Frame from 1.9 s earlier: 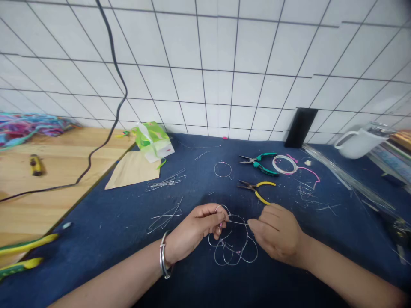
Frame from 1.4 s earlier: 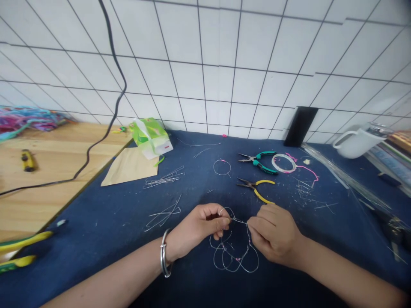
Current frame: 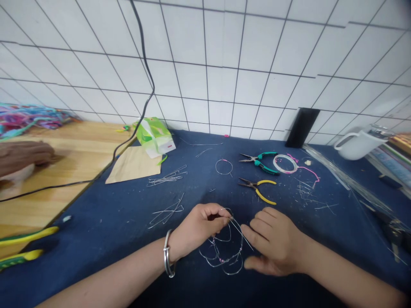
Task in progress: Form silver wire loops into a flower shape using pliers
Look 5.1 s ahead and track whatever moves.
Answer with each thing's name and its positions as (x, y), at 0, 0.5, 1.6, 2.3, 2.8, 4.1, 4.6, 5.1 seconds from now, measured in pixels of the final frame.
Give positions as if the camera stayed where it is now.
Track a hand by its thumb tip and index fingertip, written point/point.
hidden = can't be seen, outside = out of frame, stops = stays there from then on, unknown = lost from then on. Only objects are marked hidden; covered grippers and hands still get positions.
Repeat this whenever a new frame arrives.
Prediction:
silver wire flower: (225, 245) (223, 234) (222, 228) (214, 209) (214, 213) (209, 225) (211, 224) (212, 219)
small yellow-handled pliers: (256, 187) (257, 189) (248, 216) (239, 198) (236, 198) (236, 207) (239, 210) (240, 211)
left hand: (231, 219)/(233, 222) (226, 214)/(227, 215) (220, 206)/(228, 206) (211, 190)/(217, 191) (212, 194)/(219, 194) (208, 200)/(217, 206) (212, 203)/(217, 207) (213, 201)/(217, 202)
right hand: (250, 263)/(243, 232) (260, 199)/(257, 185) (255, 220)/(255, 224) (244, 200)/(245, 206) (240, 199)/(240, 206) (242, 205)/(241, 215) (242, 206)/(242, 219) (243, 205)/(244, 221)

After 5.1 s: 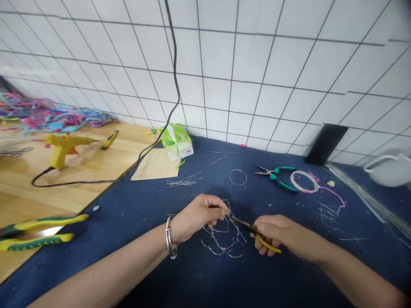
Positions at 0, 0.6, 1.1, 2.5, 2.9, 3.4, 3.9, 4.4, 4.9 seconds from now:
silver wire flower: (223, 234) (225, 239) (225, 242) (217, 247) (215, 251) (217, 248) (215, 250) (220, 242) (224, 244)
left hand: (226, 214)/(230, 215) (227, 217)/(231, 220) (229, 217)/(233, 221) (224, 222)/(226, 230) (223, 225)/(227, 233) (222, 220)/(227, 228) (223, 223)/(226, 232) (226, 217)/(229, 223) (226, 219)/(230, 225)
right hand: (258, 224)/(258, 242) (256, 224)/(255, 240) (257, 223)/(255, 238) (253, 230)/(251, 247) (252, 232)/(250, 247) (253, 229)/(251, 245) (253, 232)/(251, 247) (254, 228)/(253, 244) (255, 227)/(251, 242)

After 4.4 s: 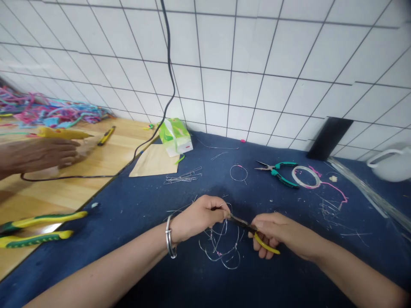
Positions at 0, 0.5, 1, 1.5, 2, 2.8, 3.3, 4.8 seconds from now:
silver wire flower: (221, 239) (225, 241) (227, 240) (225, 239) (220, 240) (217, 244) (217, 247) (213, 250)
left hand: (227, 213)/(231, 219) (227, 216)/(231, 221) (228, 215)/(232, 221) (228, 214)/(231, 220) (226, 215)/(228, 222) (226, 217)/(228, 228) (227, 219)/(227, 229) (226, 223)/(227, 233)
right hand: (256, 224)/(255, 240) (257, 224)/(253, 239) (258, 223)/(253, 236) (257, 223)/(253, 236) (257, 224)/(254, 239) (256, 227)/(253, 242) (256, 228)/(254, 243) (260, 229)/(252, 219)

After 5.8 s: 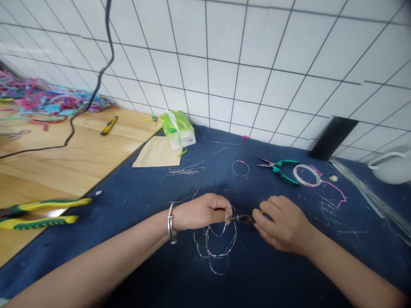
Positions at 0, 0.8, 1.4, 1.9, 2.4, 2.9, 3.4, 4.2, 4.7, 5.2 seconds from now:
silver wire flower: (216, 241) (235, 215) (220, 237) (213, 250) (217, 243) (229, 218) (240, 230) (236, 237) (238, 236) (244, 232)
small yellow-handled pliers: (255, 219) (256, 208) (257, 216) (253, 225) (254, 220) (260, 199) (263, 197) stops
left hand: (228, 216)/(229, 225) (231, 196)/(231, 201) (229, 212)/(232, 220) (225, 222)/(227, 233) (227, 218)/(229, 227) (228, 197)/(231, 204) (238, 208)/(241, 216) (242, 213)/(238, 219) (244, 212)/(239, 218) (244, 208)/(246, 212)
right hand: (260, 224)/(254, 215) (260, 213)/(257, 201) (262, 219)/(256, 211) (259, 222)/(252, 219) (258, 222)/(254, 215) (255, 209)/(256, 197) (261, 216)/(259, 224) (255, 228)/(250, 228) (250, 238)/(246, 233) (258, 226)/(254, 222)

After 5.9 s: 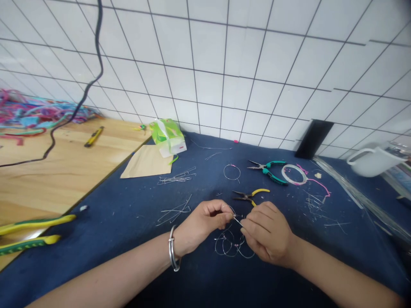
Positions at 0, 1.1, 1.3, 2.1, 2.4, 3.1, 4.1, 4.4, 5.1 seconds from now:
silver wire flower: (233, 234) (233, 220) (233, 220) (231, 230) (230, 237) (231, 234) (232, 226) (229, 238) (228, 237)
small yellow-handled pliers: (251, 198) (251, 198) (255, 196) (252, 208) (250, 210) (252, 207) (250, 204) (253, 207) (251, 210)
left hand: (234, 215)/(233, 220) (227, 203)/(227, 208) (226, 203)/(227, 207) (228, 209)/(228, 216) (229, 212)/(228, 219) (229, 210)/(230, 217) (227, 206)/(228, 212) (228, 212)/(230, 219) (227, 212)/(229, 218)
right hand: (246, 233)/(242, 227) (252, 207)/(249, 192) (255, 203)/(252, 195) (259, 207)/(250, 204) (258, 210)/(248, 208) (257, 206)/(249, 202) (250, 207)/(247, 203) (256, 208)/(249, 202) (257, 211)/(248, 205)

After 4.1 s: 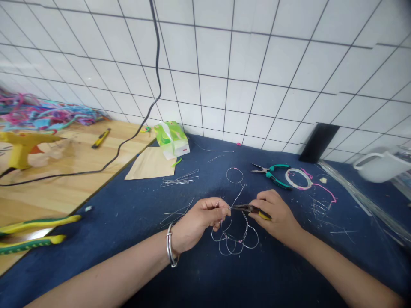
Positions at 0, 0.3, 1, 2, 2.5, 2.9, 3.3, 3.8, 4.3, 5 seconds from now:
silver wire flower: (234, 231) (231, 244) (231, 243) (220, 256) (225, 195) (222, 191) (231, 166) (238, 161) (238, 163) (238, 165)
small yellow-handled pliers: (254, 209) (256, 212) (255, 216) (253, 219) (253, 198) (236, 199) (241, 181) (244, 179) stops
left hand: (229, 210)/(231, 216) (230, 217)/(232, 224) (230, 217)/(232, 224) (229, 228)/(231, 235) (213, 188)/(216, 192) (210, 190)/(215, 192) (224, 167)/(227, 167) (232, 162)/(233, 164) (232, 163)/(234, 167) (233, 165)/(235, 170)
right hand: (253, 212)/(250, 208) (259, 213)/(252, 207) (260, 216)/(252, 210) (259, 218)/(249, 216) (248, 206)/(251, 198) (232, 204)/(235, 197) (235, 186)/(236, 182) (240, 180)/(238, 182) stops

